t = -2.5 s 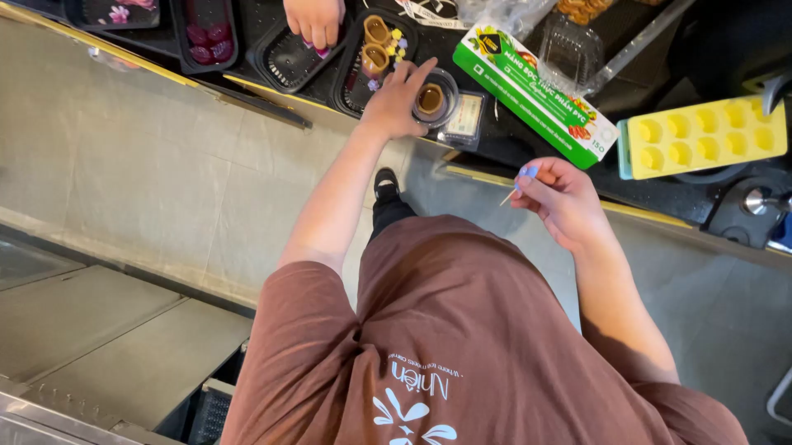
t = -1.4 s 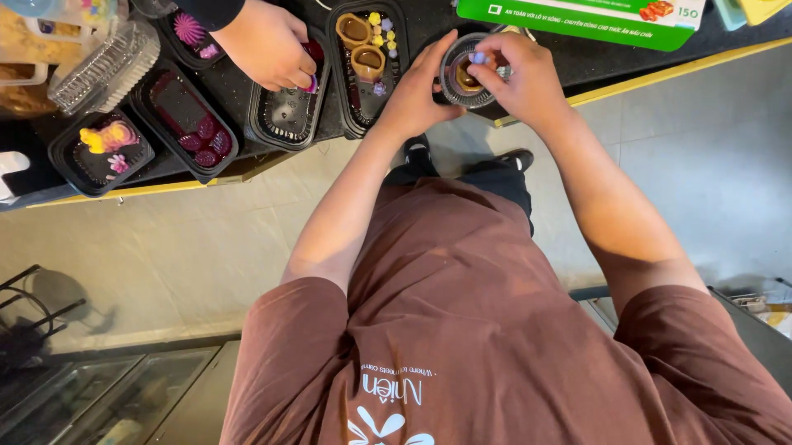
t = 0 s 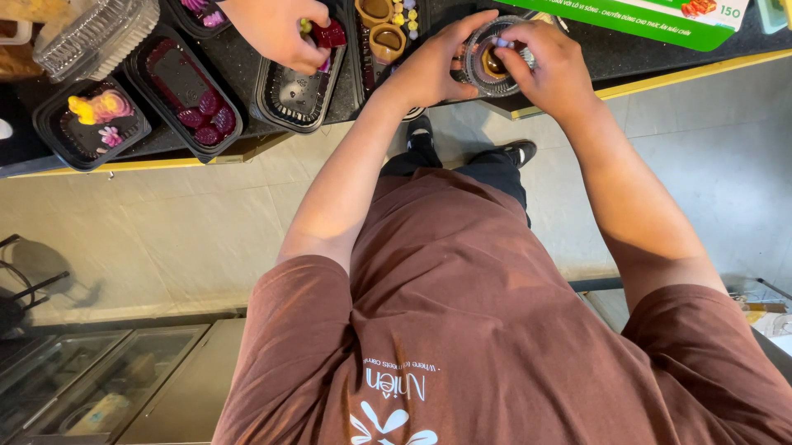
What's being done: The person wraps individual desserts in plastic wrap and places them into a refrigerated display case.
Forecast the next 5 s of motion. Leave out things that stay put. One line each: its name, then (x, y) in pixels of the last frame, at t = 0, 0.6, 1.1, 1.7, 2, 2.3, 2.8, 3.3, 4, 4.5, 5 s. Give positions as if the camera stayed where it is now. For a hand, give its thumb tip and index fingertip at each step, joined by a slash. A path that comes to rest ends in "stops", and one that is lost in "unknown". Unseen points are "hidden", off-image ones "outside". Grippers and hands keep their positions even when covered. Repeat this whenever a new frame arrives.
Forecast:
left hand: (473, 98)/(493, 13) (473, 95)/(497, 10) (473, 94)/(496, 10) (476, 95)/(498, 11) (477, 93)/(498, 11) (476, 91)/(498, 12) (488, 70)/(490, 9) (494, 51)/(495, 32) stops

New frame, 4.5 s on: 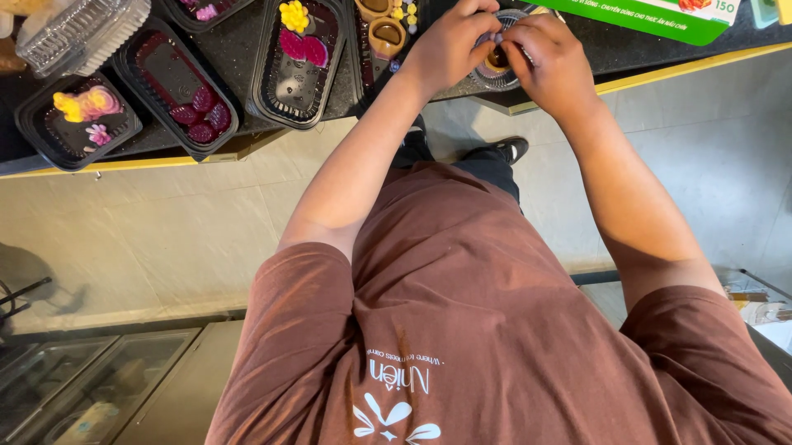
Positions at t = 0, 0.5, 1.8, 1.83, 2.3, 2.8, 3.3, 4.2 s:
small purple flower decoration: (497, 38) (498, 37) (523, 43) stops
left hand: (493, 44)/(494, 28) (493, 43)/(494, 27) (494, 43)/(504, 16) (492, 43)/(503, 13) (446, 122)/(444, 93) (457, 151)/(454, 130) (458, 173)/(449, 154) (350, 189)/(345, 173)
right hand: (509, 45)/(510, 39) (509, 44)/(510, 38) (525, 32)/(531, 21) (531, 34)/(537, 24) (567, 79)/(568, 76) (556, 47)/(556, 46) (542, 59)/(550, 52) (510, 159)/(507, 174)

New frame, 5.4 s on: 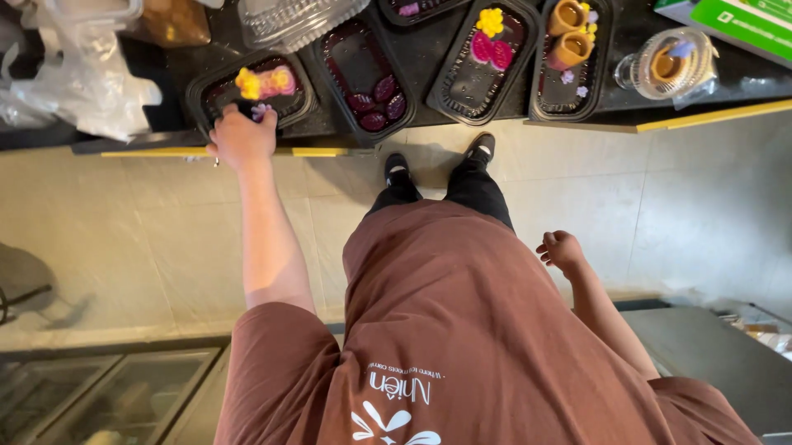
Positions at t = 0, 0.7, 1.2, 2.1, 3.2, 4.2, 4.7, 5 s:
large yellow flower decoration: (490, 22) (490, 22) (490, 22) (468, 28) (459, 36) (461, 40) (568, 107) (640, 119)
left hand: (270, 114)/(236, 110) (274, 118)/(241, 116) (272, 118)/(250, 116) (334, 183)/(319, 168) (333, 194)/(323, 178) (338, 195)/(328, 179) (499, 156)/(495, 134) (595, 140)/(597, 112)
right hand: (546, 233)/(541, 242) (540, 229)/(536, 238) (535, 228)/(532, 236) (465, 40)/(502, 29) (459, 55)/(481, 28) (457, 52)/(469, 36) (558, 110)/(560, 102) (625, 126)/(631, 117)

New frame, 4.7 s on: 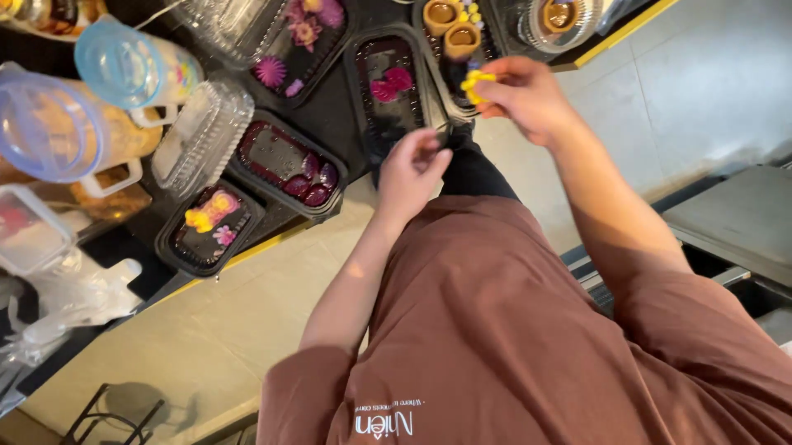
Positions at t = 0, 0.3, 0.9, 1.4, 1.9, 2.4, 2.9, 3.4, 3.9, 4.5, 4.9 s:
large yellow flower decoration: (478, 87) (558, 57) (549, 57) (548, 55) (492, 140) (436, 170) (426, 176) stops
left hand: (446, 155)/(434, 134) (532, 94)/(520, 67) (547, 85)/(532, 51) (546, 82)/(532, 45) (460, 131)/(482, 122) (418, 162)/(433, 154) (409, 169)/(424, 160) stops
right hand: (479, 84)/(481, 73) (561, 60)/(565, 46) (559, 55)/(564, 42) (558, 53)/(562, 41) (497, 142)/(490, 129) (473, 107)/(473, 84) unknown

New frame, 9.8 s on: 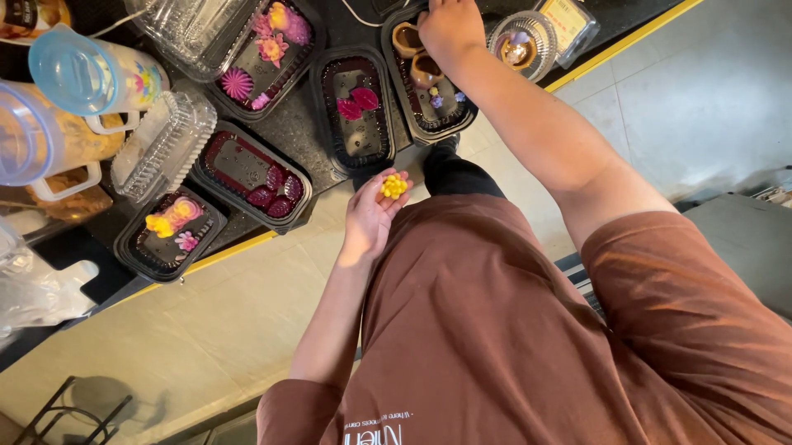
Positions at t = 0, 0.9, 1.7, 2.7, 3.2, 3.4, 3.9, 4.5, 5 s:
tiny yellow flower decoration: hidden (428, 48) (522, 55) (519, 57) hidden hidden hidden hidden hidden
right hand: (436, 30)/(433, 17) (446, 61)/(450, 51) (520, 60)/(541, 52) (536, 91)/(525, 65) (484, 69)/(484, 51) (437, 49)/(430, 37) (445, 44)/(424, 40) (445, 38)/(440, 32) (437, 27)/(442, 27)

